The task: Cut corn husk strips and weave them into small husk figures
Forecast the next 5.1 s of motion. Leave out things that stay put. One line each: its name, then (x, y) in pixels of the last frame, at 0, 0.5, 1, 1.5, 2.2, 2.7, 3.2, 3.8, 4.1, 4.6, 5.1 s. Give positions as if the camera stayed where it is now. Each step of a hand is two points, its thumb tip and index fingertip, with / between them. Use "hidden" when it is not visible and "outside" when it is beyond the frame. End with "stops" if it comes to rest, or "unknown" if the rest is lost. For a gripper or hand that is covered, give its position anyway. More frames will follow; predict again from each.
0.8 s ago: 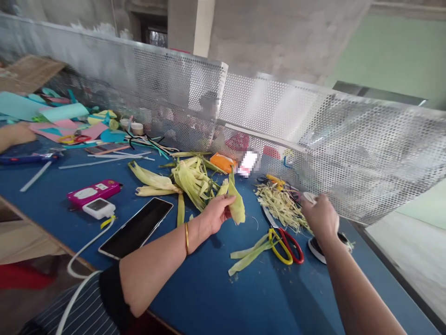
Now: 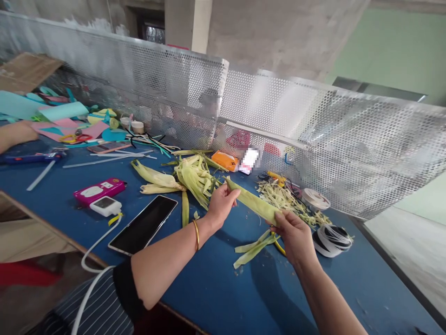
wide green corn husk leaf: (256, 205) (253, 209) (249, 209) (256, 196) (259, 190) (262, 195) (262, 194) (263, 194) (262, 195) (263, 196) (256, 198)
red and yellow scissors: (279, 243) (279, 243) (279, 231) (293, 230) (288, 230) (291, 230) (289, 227) (291, 229) (293, 227) (292, 226) (287, 223)
left hand: (241, 191)/(236, 195) (236, 194)/(236, 181) (247, 206)/(245, 214) (254, 193)/(252, 199) (255, 189)/(254, 193) (261, 192)/(259, 198) (263, 191)/(260, 198) (266, 193)/(261, 200) (266, 192)/(261, 199) (266, 194)/(262, 201) (265, 193)/(261, 195)
right hand: (274, 212)/(272, 213) (275, 214)/(272, 215) (289, 236)/(288, 230) (301, 237)/(297, 219) (277, 227)/(279, 216) (279, 223)/(276, 216) (278, 221)/(273, 215) (279, 223)/(276, 216) (282, 220)/(276, 217) (280, 221)/(275, 217) (286, 221)/(288, 217)

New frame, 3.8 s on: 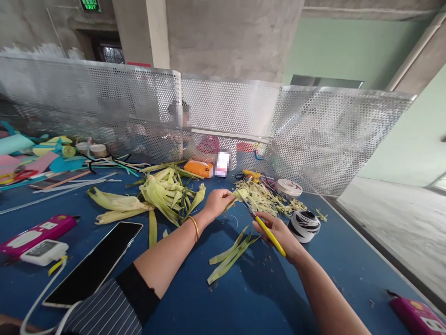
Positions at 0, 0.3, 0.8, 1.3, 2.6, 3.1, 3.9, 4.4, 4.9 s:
wide green corn husk leaf: (234, 197) (234, 198) (235, 199) (228, 203) (241, 236) (241, 239) (241, 234) (247, 227) hidden
red and yellow scissors: (263, 227) (263, 225) (263, 224) (263, 221) (270, 235) stops
left hand: (236, 195)/(233, 204) (236, 195)/(234, 202) (236, 196)/(234, 204) (235, 195)/(233, 198) (260, 208)/(255, 214) (259, 210)/(255, 216) (258, 203)/(247, 212) (261, 203)/(253, 214) unknown
right hand: (248, 225)/(249, 217) (249, 221)/(249, 218) (249, 222)/(248, 218) (261, 220)/(263, 214) (258, 211)/(262, 213) (259, 213)/(261, 217) (261, 213)/(263, 218) (263, 210)/(263, 214) (279, 228)/(278, 229)

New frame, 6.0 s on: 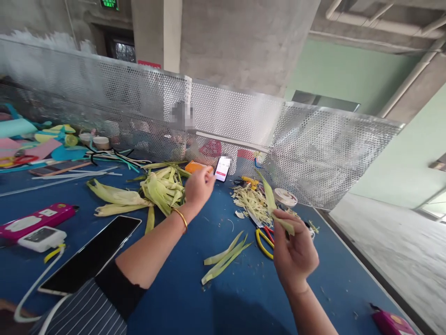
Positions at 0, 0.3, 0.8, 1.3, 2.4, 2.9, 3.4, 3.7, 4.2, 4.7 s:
single narrow husk strip: (272, 203) (232, 213) (221, 221) (219, 237) (245, 237) (240, 234) (244, 237) (232, 228) hidden hidden
bunch of green husk strips: (226, 258) (226, 258) (226, 258) (226, 258) (226, 258) (226, 258) (226, 258) (226, 258) (233, 234) (224, 225)
left hand: (216, 178)/(213, 173) (243, 208)/(240, 220) (217, 204)/(219, 210) (219, 202)/(216, 212) (248, 237)/(237, 254) (244, 237)/(236, 251) (247, 238)/(242, 251) (234, 237)/(227, 244) (232, 239)/(229, 247) (226, 221)/(232, 221)
right hand: (275, 225)/(277, 225) (240, 243)/(235, 241) (236, 237)/(234, 240) (223, 244)/(222, 241) (252, 224)/(250, 231) (241, 228)/(241, 234) (249, 224)/(250, 231) (258, 219)/(261, 223) (261, 218)/(261, 221) (230, 236)/(231, 239)

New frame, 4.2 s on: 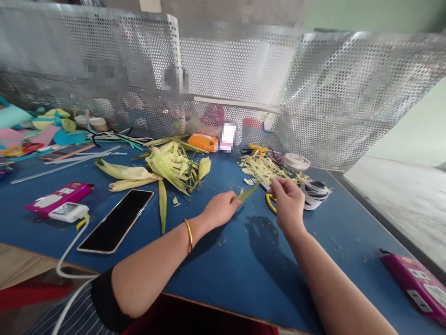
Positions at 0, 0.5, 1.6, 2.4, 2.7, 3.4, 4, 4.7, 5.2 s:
bunch of green husk strips: (242, 197) (230, 189) (229, 192) (222, 193) stops
left hand: (241, 202)/(238, 210) (234, 187)/(239, 186) (232, 181)/(241, 183) (229, 179)/(230, 179) (229, 180)/(231, 180) (228, 180)/(231, 180) stops
right hand: (270, 180)/(270, 183) (238, 199)/(240, 202) (230, 207)/(233, 214) (229, 215)/(233, 213) (230, 213)/(235, 213) (238, 207)/(236, 209) (240, 206)/(234, 206) (229, 216)/(233, 205) (230, 211)/(235, 206)

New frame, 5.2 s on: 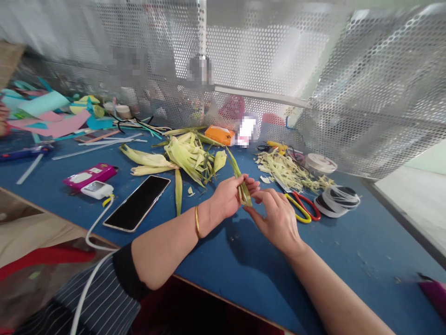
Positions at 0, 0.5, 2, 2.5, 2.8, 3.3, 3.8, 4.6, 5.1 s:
bunch of green husk strips: (241, 182) (244, 183) (236, 182) (235, 185) (238, 183) (257, 192) (266, 195) (235, 194) (235, 197)
black and white coil of ties: (337, 201) (337, 201) (337, 201) (337, 201) (337, 201) (337, 201) (337, 201) (331, 199) (350, 206)
left hand: (243, 177)/(247, 176) (246, 177)/(249, 177) (240, 167)/(241, 170) (240, 157)/(245, 168) (249, 163)/(252, 173) (264, 191)/(264, 195) (271, 189)/(266, 206) (251, 190)/(250, 200) (253, 196)/(252, 206)
right hand: (246, 206)/(252, 201) (242, 205)/(250, 213) (237, 206)/(239, 219) (230, 212)/(233, 225) (225, 215)/(232, 228) (273, 187)/(274, 179) (275, 186)/(275, 193) (323, 189)/(339, 191) (335, 199)/(332, 188)

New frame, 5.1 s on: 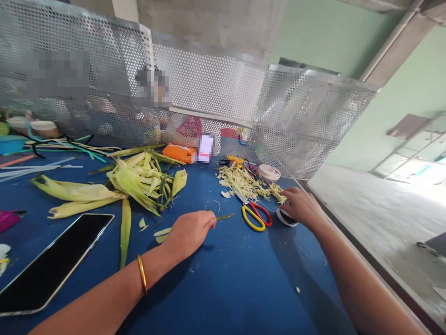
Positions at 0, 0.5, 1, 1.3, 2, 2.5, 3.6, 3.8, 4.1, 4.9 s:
bunch of green husk strips: (194, 226) (193, 229) (191, 226) (203, 219) (213, 249) (213, 251) (201, 236) (201, 237) (200, 236) (197, 230)
red and yellow scissors: (252, 211) (252, 211) (252, 211) (252, 211) (252, 211) (252, 211) (273, 261) (287, 272) (275, 276) (267, 262)
thin white tie string: hidden hidden hidden hidden (250, 239) (243, 235) (243, 215) (244, 215) (243, 215) (257, 220)
left hand: (212, 221)/(212, 232) (211, 221)/(212, 232) (209, 217)/(210, 228) (210, 215)/(210, 227) (242, 230)/(240, 239) (237, 231)/(236, 238) (219, 210)/(219, 214) (218, 209)/(218, 214) (218, 208)/(217, 213) (213, 203)/(213, 207)
right hand: (282, 207)/(279, 198) (263, 205)/(264, 202) (271, 206)/(268, 203) (268, 226)/(264, 226) (240, 258)/(237, 266) (223, 268)/(220, 267) (277, 274)/(269, 249) (277, 288)/(271, 259) (278, 268)/(265, 272) (253, 260)/(256, 246)

